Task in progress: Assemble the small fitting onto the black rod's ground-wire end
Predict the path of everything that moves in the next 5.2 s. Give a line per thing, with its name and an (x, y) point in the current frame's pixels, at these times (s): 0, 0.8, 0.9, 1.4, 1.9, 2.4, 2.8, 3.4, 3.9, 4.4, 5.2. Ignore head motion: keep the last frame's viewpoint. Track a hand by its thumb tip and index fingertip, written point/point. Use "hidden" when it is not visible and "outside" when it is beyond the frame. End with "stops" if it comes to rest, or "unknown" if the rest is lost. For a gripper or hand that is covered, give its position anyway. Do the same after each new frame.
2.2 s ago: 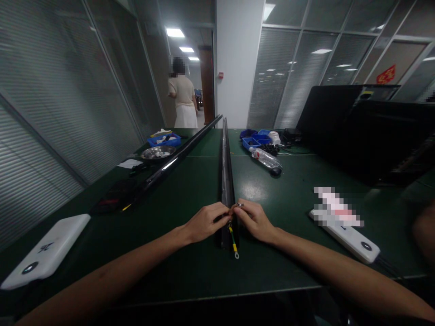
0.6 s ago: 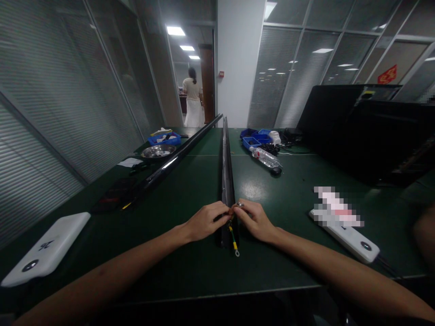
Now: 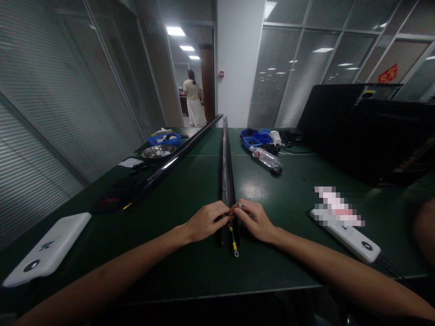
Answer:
left hand: (223, 221)/(223, 224) (223, 221)/(223, 223) (223, 221)/(223, 223) (223, 221)/(223, 223) (218, 221)/(222, 220) (219, 206)/(230, 198) (228, 208)/(236, 205) (227, 206)/(237, 208) stops

